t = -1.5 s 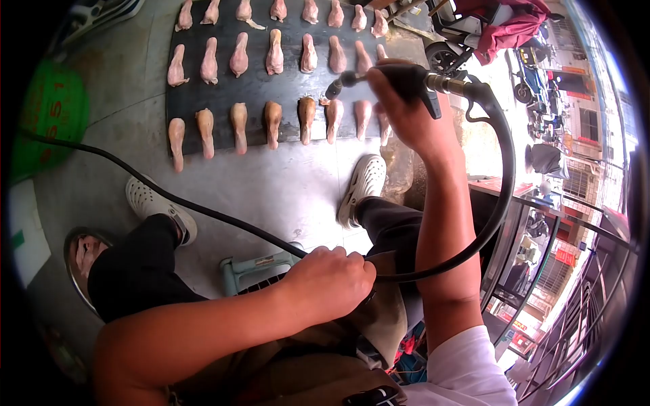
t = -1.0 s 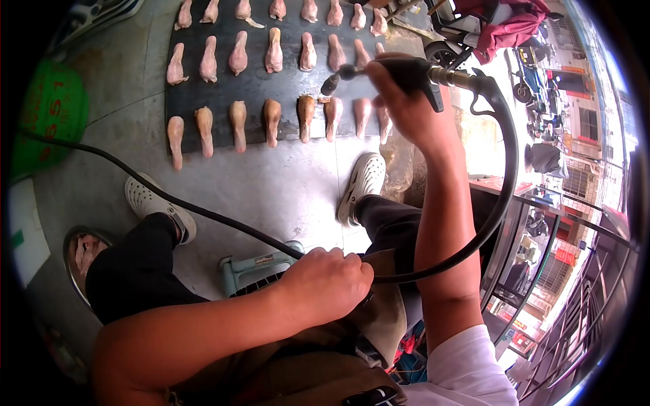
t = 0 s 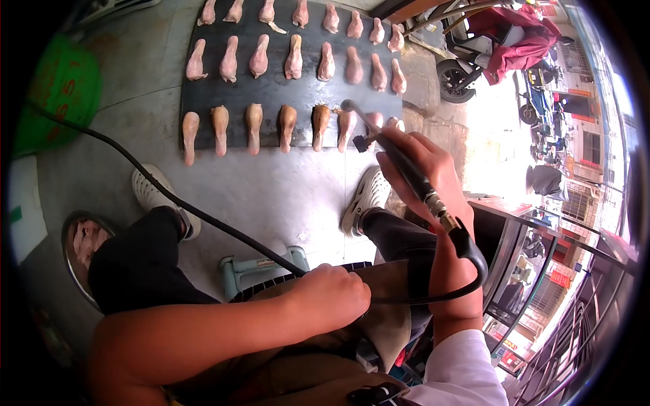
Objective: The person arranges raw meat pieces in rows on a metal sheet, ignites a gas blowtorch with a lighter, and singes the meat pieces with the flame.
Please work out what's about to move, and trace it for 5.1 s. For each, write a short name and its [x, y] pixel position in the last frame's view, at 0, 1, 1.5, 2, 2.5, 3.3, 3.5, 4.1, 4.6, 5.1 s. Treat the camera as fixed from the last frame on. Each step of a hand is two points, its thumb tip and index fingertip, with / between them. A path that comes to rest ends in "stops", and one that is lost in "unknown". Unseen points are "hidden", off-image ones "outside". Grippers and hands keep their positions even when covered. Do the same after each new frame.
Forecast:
black gas blowtorch: [402, 164] [379, 197] [448, 83] [443, 67] [446, 67] [444, 60] [443, 60] [455, 74] [464, 86] [463, 124]
black rubber gas hose: [288, 266] [288, 268] [310, 250] [307, 240] [305, 244] [305, 246] [303, 246] [304, 247] [307, 247] [303, 257]
small black lighter: hidden hidden [387, 292] [387, 282] [385, 286] [386, 286] [385, 287] [383, 289] [383, 287] [376, 299]
left hand: [345, 300]/[343, 297] [344, 300]/[341, 296] [380, 281]/[374, 276] [379, 272]/[374, 266] [377, 276]/[371, 270] [377, 276]/[372, 272] [375, 277]/[371, 272] [376, 278]/[371, 274] [374, 278]/[371, 273] [366, 287]/[361, 285]
right hand: [386, 157]/[386, 132] [378, 190]/[367, 162] [426, 77]/[423, 84] [422, 62]/[418, 77] [423, 60]/[420, 79] [423, 53]/[420, 75] [419, 53]/[418, 74] [431, 67]/[432, 81] [440, 78]/[438, 86] [444, 114]/[439, 110]

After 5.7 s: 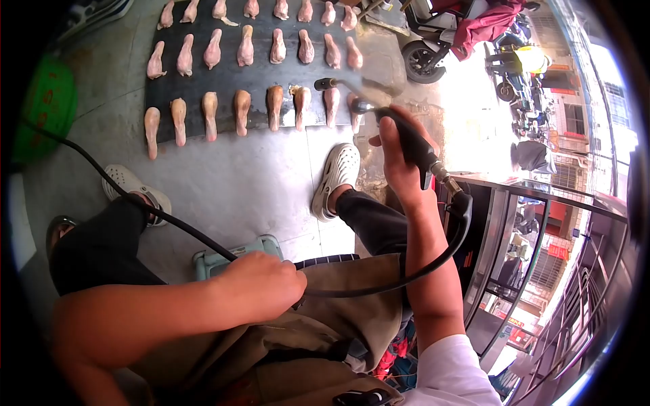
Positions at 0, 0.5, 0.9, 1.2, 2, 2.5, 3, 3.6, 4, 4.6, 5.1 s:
black gas blowtorch: [400, 130] [400, 164] [391, 178] [385, 186] [371, 194] [351, 184] [345, 176] [337, 170] [332, 156] [331, 150] [362, 82]
black rubber gas hose: [225, 254] [220, 237] [219, 239] [217, 240] [218, 237] [220, 234] [220, 229] [222, 227] [223, 224] [224, 221] [226, 208]
left hand: [280, 291]/[280, 288] [272, 277]/[270, 274] [271, 280]/[268, 277] [269, 278]/[266, 276] [271, 275]/[267, 274] [273, 273]/[268, 271] [276, 268]/[269, 267] [276, 267]/[271, 267] [276, 265]/[271, 264] [278, 261]/[274, 260] [286, 247]/[284, 246]
right hand: [384, 124]/[390, 110] [385, 160]/[396, 138] [375, 172]/[386, 149] [371, 180]/[380, 156] [359, 191]/[367, 163] [342, 180]/[346, 150] [338, 171]/[340, 141] [338, 162]/[339, 135] [343, 151]/[335, 119] [343, 146]/[336, 117] [353, 83]/[357, 69]

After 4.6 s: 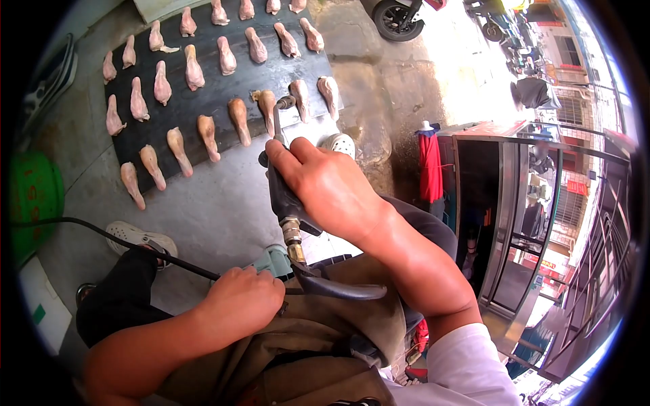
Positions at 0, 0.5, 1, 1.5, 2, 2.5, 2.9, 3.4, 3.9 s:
black gas blowtorch: [281, 187] [296, 92] outside outside outside outside outside outside outside
black rubber gas hose: [207, 274] [202, 266] [200, 229] [198, 220] [197, 215] [194, 195] [191, 201] [192, 211] [197, 226]
small black lighter: hidden hidden [288, 264] [282, 253] [283, 245] [268, 206] [261, 229] [263, 237] [274, 260]
left hand: [267, 299]/[264, 297] [266, 291]/[264, 290] [274, 254]/[265, 248] [271, 244]/[263, 236] [275, 231]/[264, 229] [271, 199]/[247, 193] [265, 213]/[245, 210] [265, 220]/[251, 223] [271, 245]/[258, 246]
right hand: [294, 178]/[277, 145] [284, 99]/[287, 76] [294, 7]/[306, 12] outside/[307, 5] outside outside outside outside outside

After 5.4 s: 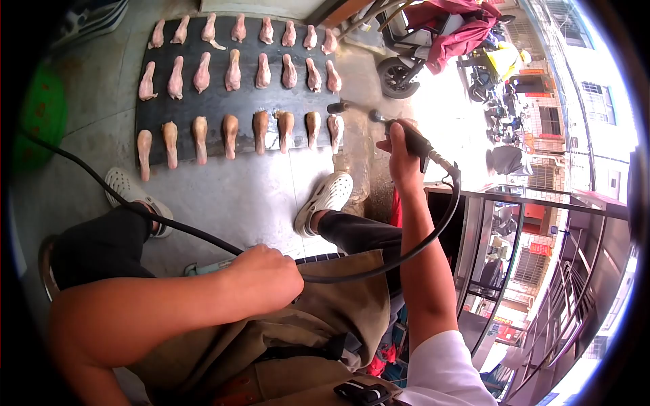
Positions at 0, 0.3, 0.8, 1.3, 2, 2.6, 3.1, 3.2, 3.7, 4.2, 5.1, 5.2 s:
black gas blowtorch: [408, 136] [399, 149] [392, 183] [363, 187] [337, 166] [338, 167] [339, 160] [338, 160] [339, 161] [336, 162] [390, 30] [382, 26]
black rubber gas hose: [232, 249] [231, 248] [229, 247] [228, 243] [234, 220] [235, 221] [235, 223] [233, 223] [231, 224] [230, 226] [253, 202] [252, 202]
small black lighter: hidden hidden hidden hidden [291, 271] [290, 271] [289, 272] [288, 272] [287, 274] [288, 275] [325, 225] [326, 227]
left hand: [277, 289]/[274, 286] [274, 288]/[272, 287] [270, 288]/[267, 287] [270, 281]/[265, 281] [281, 260]/[276, 258] [282, 263]/[279, 258] [280, 263]/[276, 259] [279, 263]/[276, 259] [280, 263]/[276, 259] [278, 263]/[274, 262] [323, 229]/[315, 217] [322, 229]/[314, 217]
right hand: [394, 126]/[393, 120] [385, 141]/[387, 134] [380, 176]/[385, 166] [356, 182]/[364, 158] [345, 166]/[344, 144] [349, 167]/[348, 146] [348, 159]/[348, 136] [348, 159]/[347, 137] [348, 159]/[346, 137] [345, 163]/[342, 140] [377, 33]/[382, 43] [368, 30]/[374, 41]

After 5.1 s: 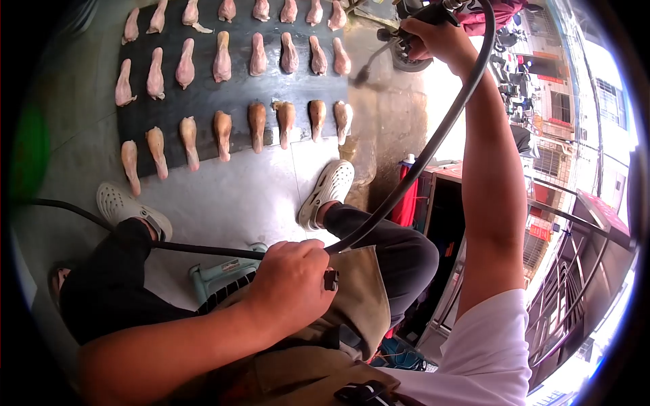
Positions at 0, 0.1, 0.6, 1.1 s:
black gas blowtorch: [420, 19] [410, 14] [387, 4] [398, 11]
right hand: [403, 23]/[407, 33] [392, 18]/[398, 30] [363, 11]/[375, 29] [378, 15]/[383, 27]

